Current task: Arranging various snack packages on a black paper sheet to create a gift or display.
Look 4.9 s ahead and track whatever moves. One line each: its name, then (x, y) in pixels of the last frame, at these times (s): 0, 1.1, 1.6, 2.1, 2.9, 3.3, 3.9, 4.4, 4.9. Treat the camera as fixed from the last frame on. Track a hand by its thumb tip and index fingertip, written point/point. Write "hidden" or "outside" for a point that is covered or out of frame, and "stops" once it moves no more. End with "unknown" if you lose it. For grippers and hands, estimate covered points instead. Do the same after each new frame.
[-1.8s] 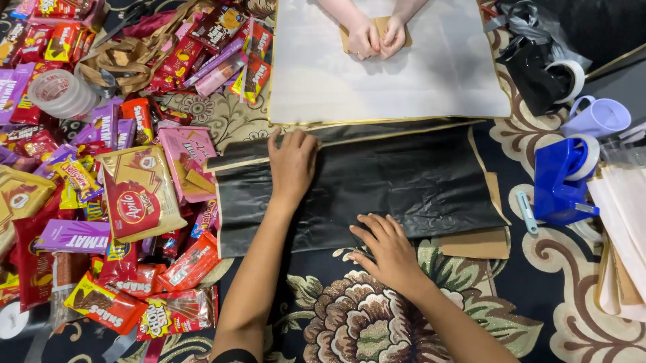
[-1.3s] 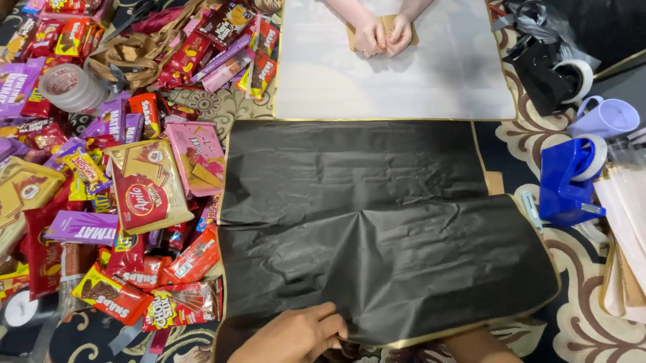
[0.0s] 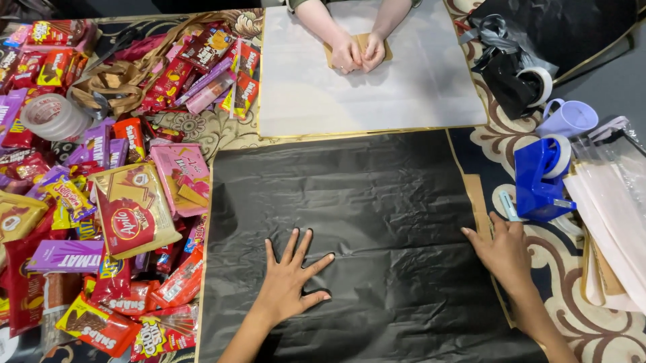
brown cardboard rectangle: (477, 207) (476, 218) (485, 219) (436, 225) (353, 236) (350, 238) (346, 235) (342, 236) (334, 238)
left hand: (331, 295)/(334, 254) (331, 293)/(334, 254) (331, 294)/(332, 255) (342, 286)/(344, 245) (345, 278)/(328, 222) (330, 254)/(324, 243) (320, 253)/(318, 240) (311, 248)/(314, 234) (313, 248)/(314, 237)
right hand: (466, 230)/(495, 213) (462, 229)/(464, 171) (482, 199)/(481, 184) unknown

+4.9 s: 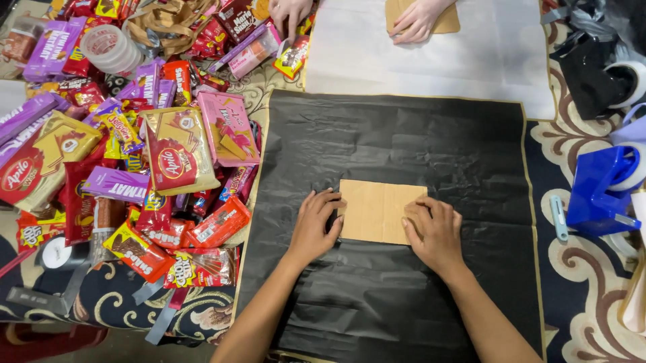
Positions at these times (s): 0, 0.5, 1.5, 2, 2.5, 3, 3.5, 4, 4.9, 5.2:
brown cardboard rectangle: (382, 212) (379, 213) (381, 214) (379, 213) (380, 213) (382, 213) (388, 201) (395, 188) stops
gold and red Apilo wafer pack: (179, 150) (179, 150) (179, 150) (179, 150) (184, 154) (204, 133) (384, 211) (387, 218) stops
left hand: (343, 218)/(346, 207) (278, 209)/(276, 192) (210, 212)/(202, 204) (178, 187)/(136, 185) (201, 187)/(160, 180) (199, 187)/(162, 172) (351, 198)/(342, 182) (352, 208)/(338, 187) (352, 202)/(339, 193) (354, 208)/(343, 196)
right hand: (405, 222)/(410, 214) (404, 221)/(409, 213) (404, 220)/(410, 212) (404, 220)/(409, 211) (404, 220)/(409, 211) (405, 220)/(410, 211) (442, 207)/(438, 198) (426, 208)/(431, 202) (437, 204)/(436, 200) (432, 206)/(435, 203)

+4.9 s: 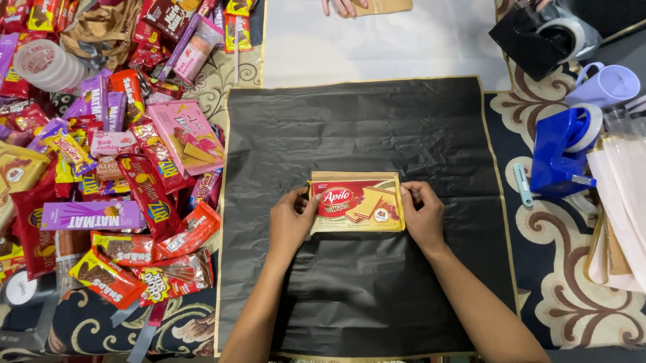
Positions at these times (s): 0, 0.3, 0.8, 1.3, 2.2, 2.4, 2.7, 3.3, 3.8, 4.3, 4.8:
purple Matmat pack: (93, 215) (93, 215) (93, 215) (93, 215) (93, 215) (93, 215) (95, 224) (143, 190) (315, 187) (362, 184) (364, 181)
red Ritz chocolate pack: (150, 197) (150, 197) (150, 197) (150, 197) (152, 197) (180, 215) stops
left hand: (320, 198)/(307, 191) (322, 204)/(311, 193) (322, 206)/(311, 194) (322, 207)/(311, 195) (183, 218)/(153, 214) (148, 225)/(126, 229) (131, 216)/(91, 235) (173, 218)/(124, 216) (292, 187)/(277, 166) (332, 171)/(327, 163) (332, 191)/(325, 164)
right hand: (404, 189)/(403, 186) (400, 192)/(402, 189) (400, 192)/(401, 186) (399, 191)/(400, 187) (397, 192)/(399, 188) (397, 192)/(398, 189) (396, 192)/(398, 189) (397, 193)/(398, 189) (398, 194)/(402, 185) (387, 203)/(395, 179) (394, 192)/(402, 169)

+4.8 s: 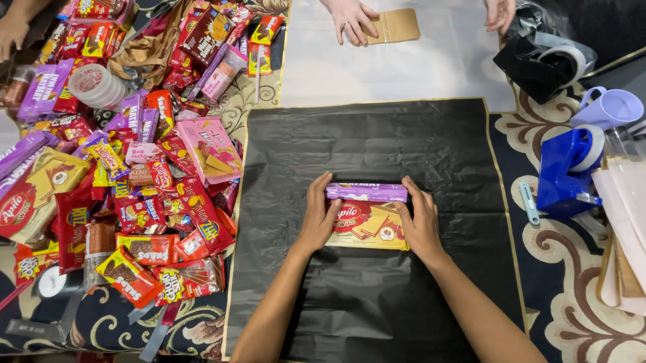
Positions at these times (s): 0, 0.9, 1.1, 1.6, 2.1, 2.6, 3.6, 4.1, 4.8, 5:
purple Matmat pack: (366, 192) (358, 178) (358, 187) (360, 185) (360, 185) (361, 187) (358, 187) (360, 186) stops
left hand: (336, 200)/(330, 175) (329, 190)/(325, 176) (327, 191)/(327, 178) (322, 184)/(330, 173) (327, 191)/(328, 180) (336, 202)/(335, 177) (335, 197)/(346, 180) (346, 199)/(349, 185) (355, 197)/(364, 182) (352, 195)/(364, 182)
right hand: (397, 204)/(404, 183) (385, 217)/(396, 209) (389, 213)/(397, 205) (388, 210)/(398, 204) (393, 208)/(408, 185) (392, 212)/(407, 183) (390, 212)/(397, 185) stops

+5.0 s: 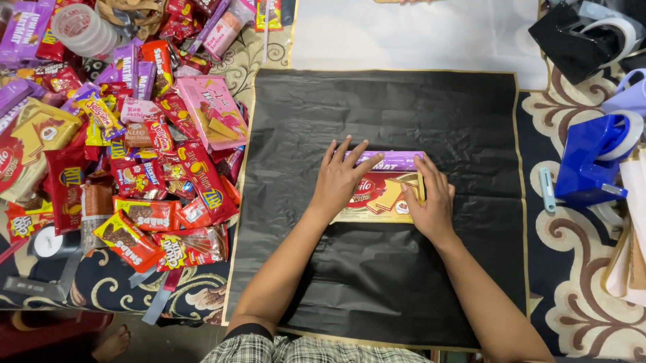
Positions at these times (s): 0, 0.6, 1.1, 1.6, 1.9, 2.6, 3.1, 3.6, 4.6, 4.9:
red Ritz chocolate pack: (205, 182) (205, 182) (205, 182) (205, 182) (177, 173) (241, 195) (241, 195) (241, 195) (255, 200) (257, 184)
red Ritz chocolate pack: (178, 116) (178, 116) (178, 116) (178, 116) (178, 116) (178, 116) (175, 111) (167, 127) (243, 189) (251, 177)
left hand: (366, 169)/(381, 156) (369, 173)/(383, 153) (301, 179)/(307, 166) (218, 182)/(186, 167) (206, 175)/(162, 167) (208, 150)/(189, 134) (226, 151)/(193, 128) (191, 155)/(149, 141) (255, 203)/(226, 188) (264, 205)/(235, 178)

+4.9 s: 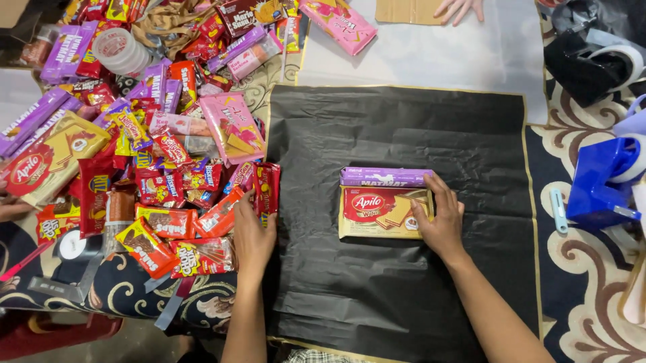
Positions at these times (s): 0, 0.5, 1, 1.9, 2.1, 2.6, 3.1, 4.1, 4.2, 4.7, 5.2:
red Ritz chocolate pack: (271, 197) (271, 198) (325, 197) (379, 205) (382, 204) (388, 203) (389, 204) (387, 205) (387, 205) (390, 200) (392, 199)
red Ritz chocolate pack: (265, 190) (267, 192) (322, 193) (380, 199) (383, 199) (391, 197) (393, 196) (392, 198) (391, 198) (393, 232) (389, 230)
left hand: (276, 217)/(250, 190) (274, 221)/(250, 194) (300, 229)/(300, 187) (362, 225)/(335, 169) (365, 216)/(341, 162) (369, 214)/(357, 165) (370, 215)/(352, 166) (345, 194)/(344, 162) (341, 191)/(347, 164) (340, 188)/(351, 164) (354, 193)/(351, 164)
right hand: (412, 204)/(425, 178) (413, 204)/(426, 178) (413, 204)/(425, 177) (428, 198)/(425, 177) (429, 198)/(425, 177) (406, 214)/(426, 178) (408, 211)/(439, 179) (408, 212)/(420, 191) (411, 211)/(421, 192) (411, 236)/(417, 225) (408, 237)/(418, 234)

